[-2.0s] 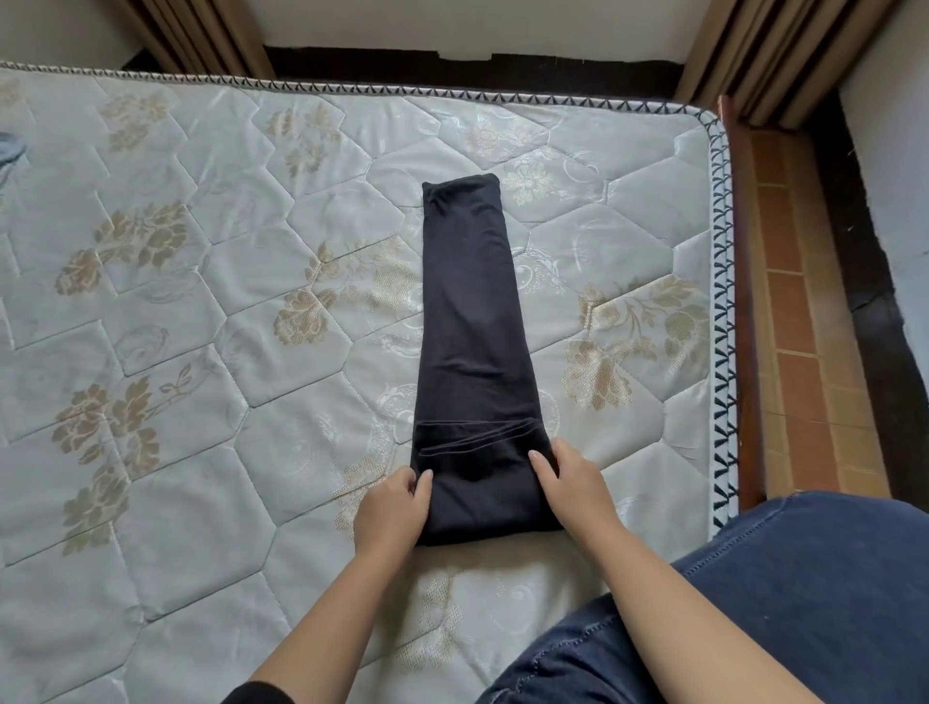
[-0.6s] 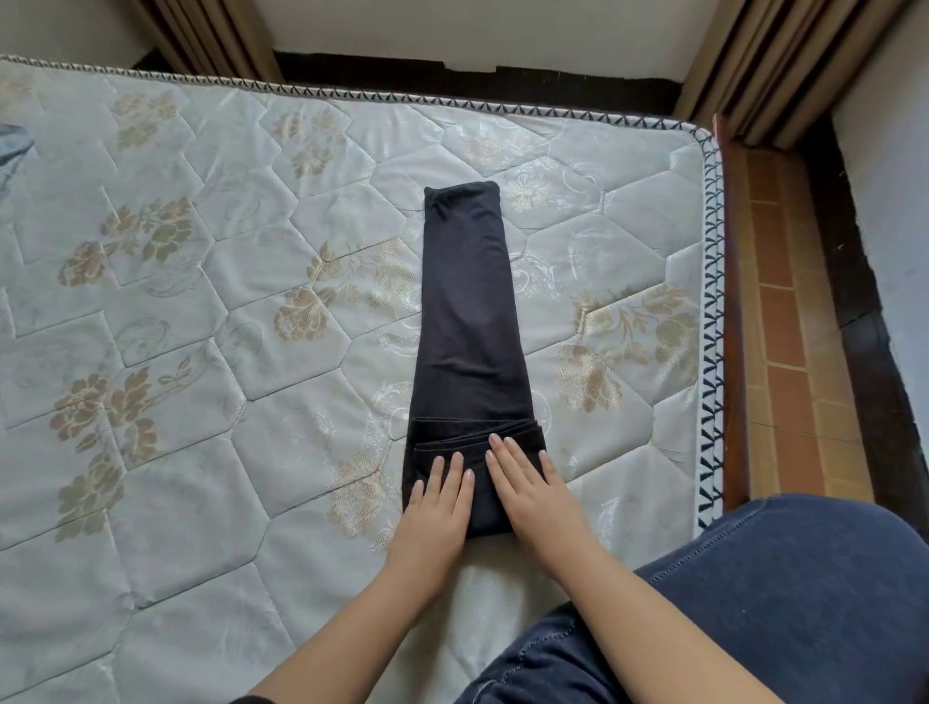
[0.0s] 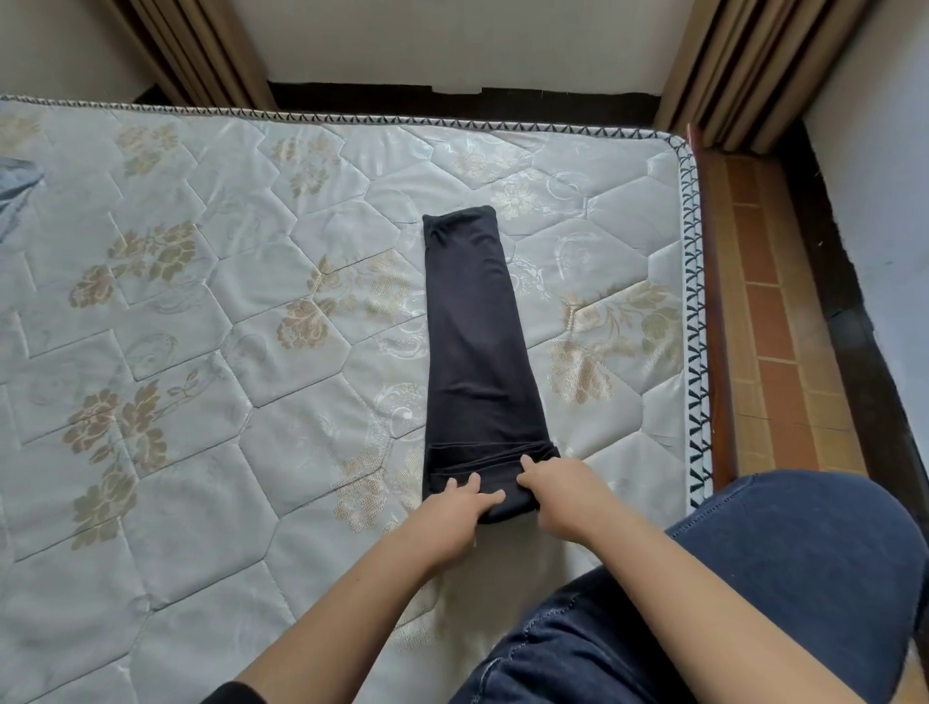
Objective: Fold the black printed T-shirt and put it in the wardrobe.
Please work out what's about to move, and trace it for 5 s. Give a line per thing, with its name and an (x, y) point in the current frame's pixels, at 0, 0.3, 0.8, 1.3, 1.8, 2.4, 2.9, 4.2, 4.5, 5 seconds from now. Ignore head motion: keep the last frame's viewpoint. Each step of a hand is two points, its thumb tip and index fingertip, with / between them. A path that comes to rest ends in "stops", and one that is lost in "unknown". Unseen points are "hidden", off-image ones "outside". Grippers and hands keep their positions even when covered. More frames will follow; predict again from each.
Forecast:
black foldable garment: (482, 389) (496, 409) (498, 401) (498, 395) (502, 398) (504, 393) (502, 397) (520, 412) (530, 436) (519, 417)
left hand: (456, 519)/(507, 481) (468, 545)/(502, 552) (463, 470)/(464, 445) (446, 433)/(438, 435) (447, 447)/(441, 443) (495, 457)/(499, 419) (484, 472)/(458, 433) (486, 498)/(493, 507) (498, 486)/(489, 481) (506, 471)/(497, 445)
right hand: (544, 490)/(521, 473) (569, 518)/(559, 528) (552, 431)/(537, 414) (547, 444)/(554, 441) (561, 442)/(563, 447) (503, 479)/(498, 438) (509, 474)/(547, 413) (589, 486)/(585, 492) (609, 485)/(606, 473) (573, 408)/(558, 391)

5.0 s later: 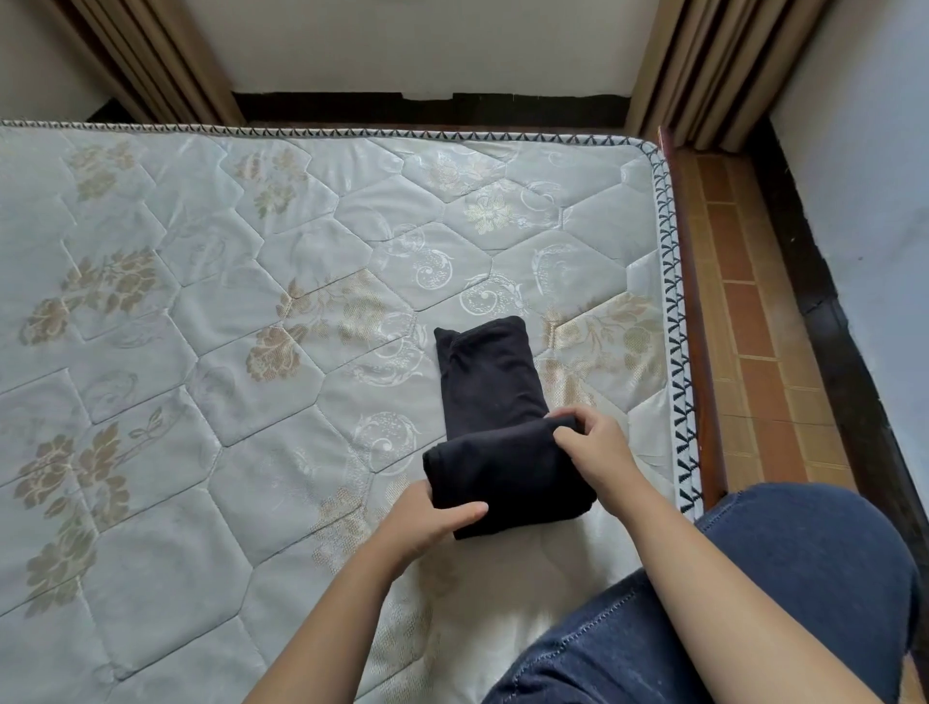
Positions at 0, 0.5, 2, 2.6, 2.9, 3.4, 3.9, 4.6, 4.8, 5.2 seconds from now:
black foldable garment: (502, 447) (501, 428) (499, 447) (507, 444) (531, 517) (535, 474) (529, 463) stops
left hand: (490, 506)/(481, 478) (468, 437)/(456, 428) (490, 529)/(466, 461) (482, 509)/(489, 476) (488, 542)/(484, 536) (491, 469)/(486, 464) (472, 438)/(464, 457) (513, 467)/(495, 431) (481, 456)/(455, 423) (528, 478)/(515, 461)
right hand: (558, 435)/(541, 418) (537, 452)/(542, 429) (529, 475)/(549, 417) (540, 492)/(536, 470) (567, 535)/(576, 517) (560, 444)/(567, 444) (574, 438)/(591, 450) (537, 465)/(545, 440) (549, 443)/(579, 400) (540, 466)/(546, 441)

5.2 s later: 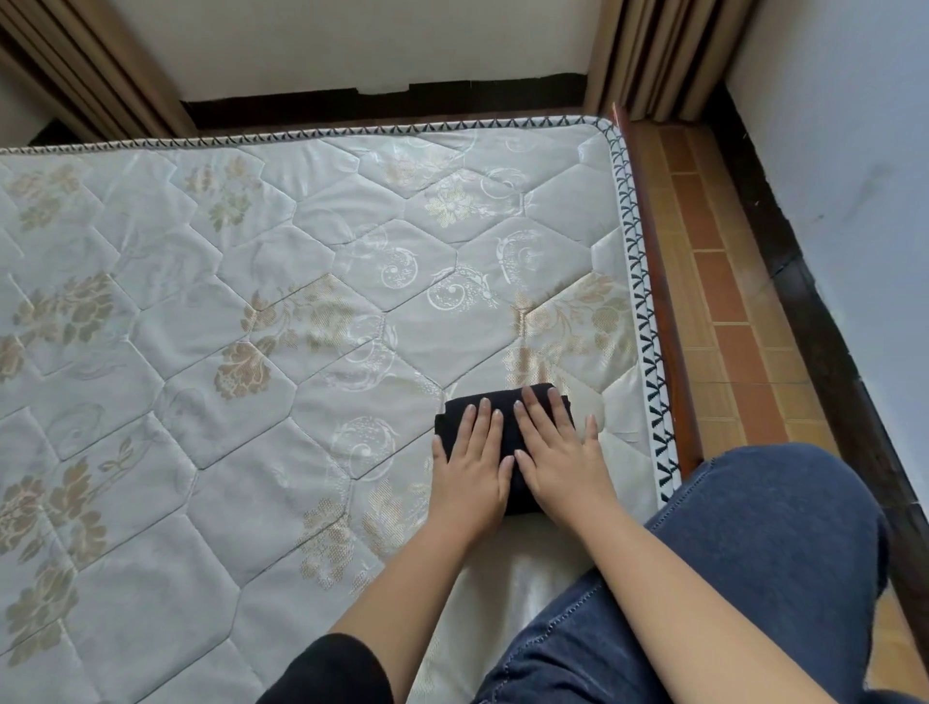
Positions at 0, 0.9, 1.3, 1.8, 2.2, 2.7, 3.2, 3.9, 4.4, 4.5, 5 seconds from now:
black foldable garment: (507, 447) (513, 478) (550, 457) (834, 405) outside hidden hidden hidden hidden hidden hidden
left hand: (507, 469)/(495, 452) (486, 433)/(447, 442) (520, 439)/(510, 458) (831, 371)/(792, 383) outside unknown
right hand: (519, 455)/(524, 429) (550, 432)/(574, 456) (565, 435)/(566, 433) (913, 381)/(834, 375) outside unknown

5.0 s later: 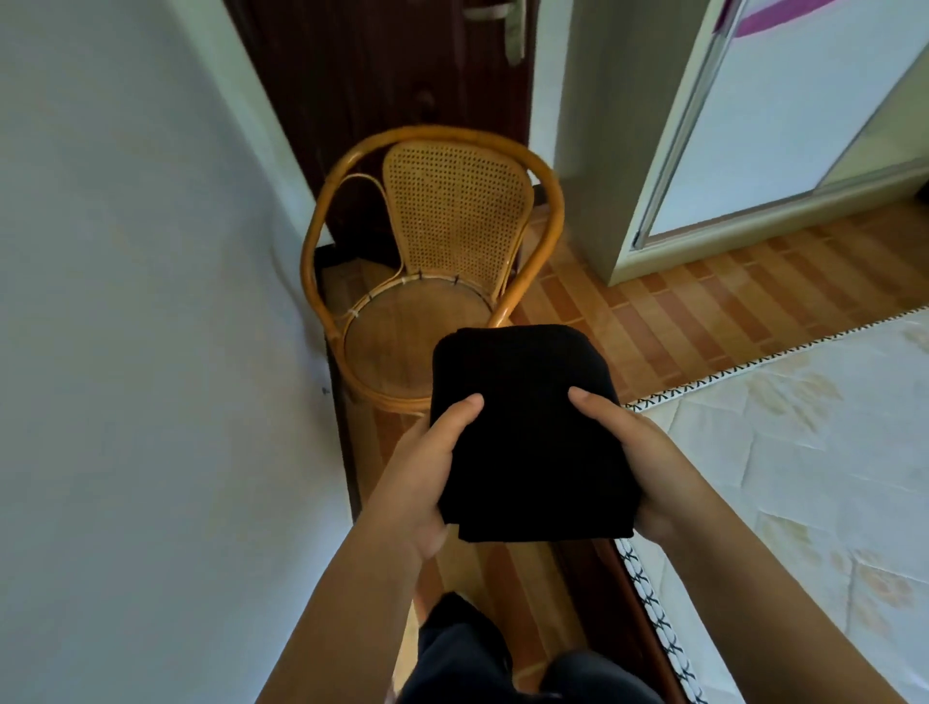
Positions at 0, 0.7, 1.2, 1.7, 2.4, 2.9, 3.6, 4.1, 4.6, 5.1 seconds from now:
black foldable garment: (533, 433) (649, 232) (731, 195) (798, 98) (895, 55) outside outside outside outside outside
left hand: (487, 398)/(490, 391) (628, 189)/(623, 208) (720, 150)/(714, 176) (798, 50)/(793, 96) (902, 17)/(895, 54) outside outside outside outside outside
right hand: (568, 393)/(541, 397) (692, 204)/(668, 218) (777, 177)/(750, 189) (842, 79)/(827, 91) outside/(926, 47) outside outside outside outside outside

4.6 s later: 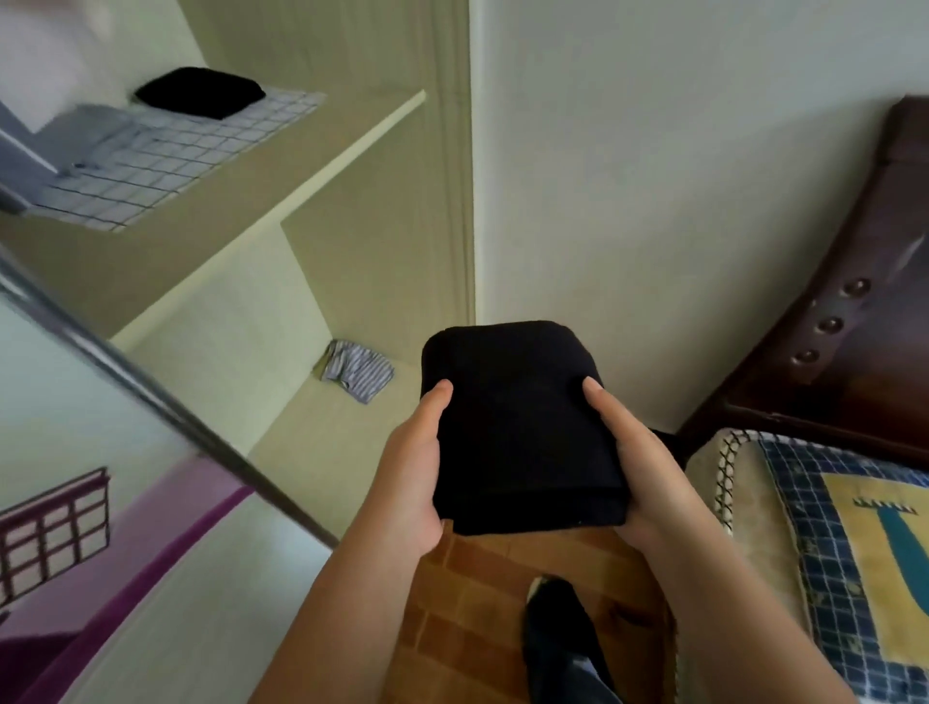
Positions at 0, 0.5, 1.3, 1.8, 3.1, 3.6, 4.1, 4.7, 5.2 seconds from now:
black foldable garment: (523, 427) (462, 231) (295, 133) (261, 93) (266, 90) (218, 122) (206, 151) (224, 158) (224, 158)
small folded black garment: (200, 91) (200, 91) (200, 91) (200, 91) (200, 91) (200, 91) (200, 91) (210, 93) (208, 112)
left hand: (455, 381)/(476, 401) (410, 176)/(426, 188) (235, 77)/(259, 86) (218, 55)/(235, 57) (216, 65)/(234, 74) (169, 85)/(184, 117) (147, 121)/(155, 154) (179, 60)/(177, 74) (181, 87)/(182, 103)
right hand: (579, 383)/(551, 394) (502, 160)/(472, 190) (307, 78)/(296, 95) (268, 46)/(264, 58) (273, 39)/(265, 53) (225, 64)/(220, 80) (210, 95)/(226, 113) (229, 54)/(240, 57) (221, 71)/(227, 80)

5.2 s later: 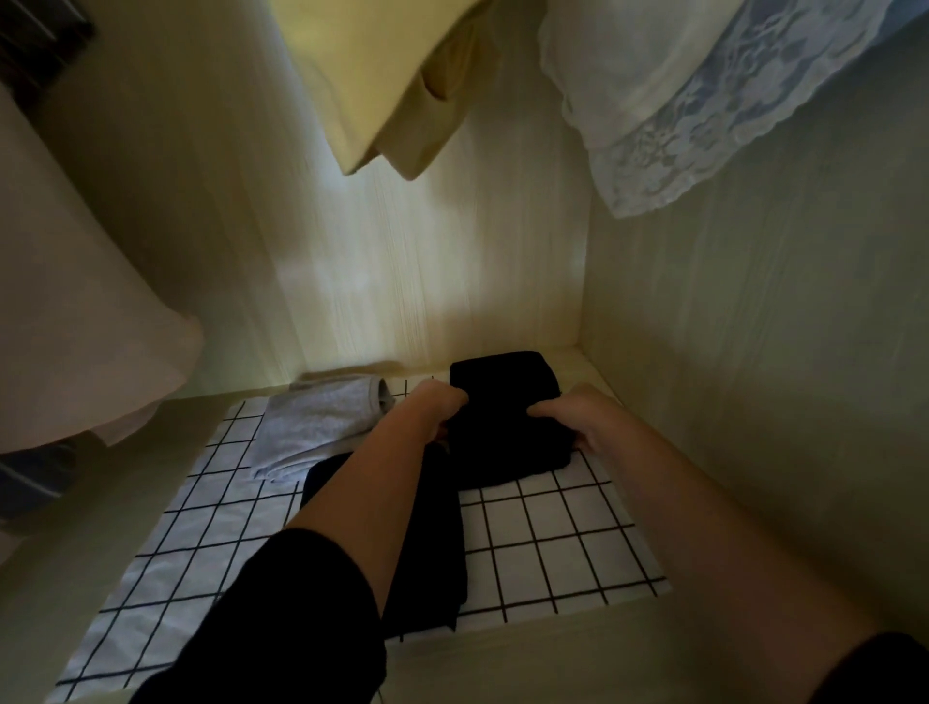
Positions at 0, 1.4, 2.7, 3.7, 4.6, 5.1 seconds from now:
black foldable garment: (414, 544) (414, 544) (387, 537) (516, 508) (509, 574) hidden
small folded black garment: (505, 417) (487, 395) (472, 401) (472, 401) (472, 401) hidden
left hand: (465, 405)/(464, 413) (429, 395)/(418, 393) (336, 478)/(314, 458) (456, 492)/(461, 490) (256, 674)/(271, 667) unknown
right hand: (525, 411)/(543, 406) (521, 379)/(525, 375) (430, 453)/(459, 461) (541, 467)/(558, 465) (370, 601)/(354, 621) unknown

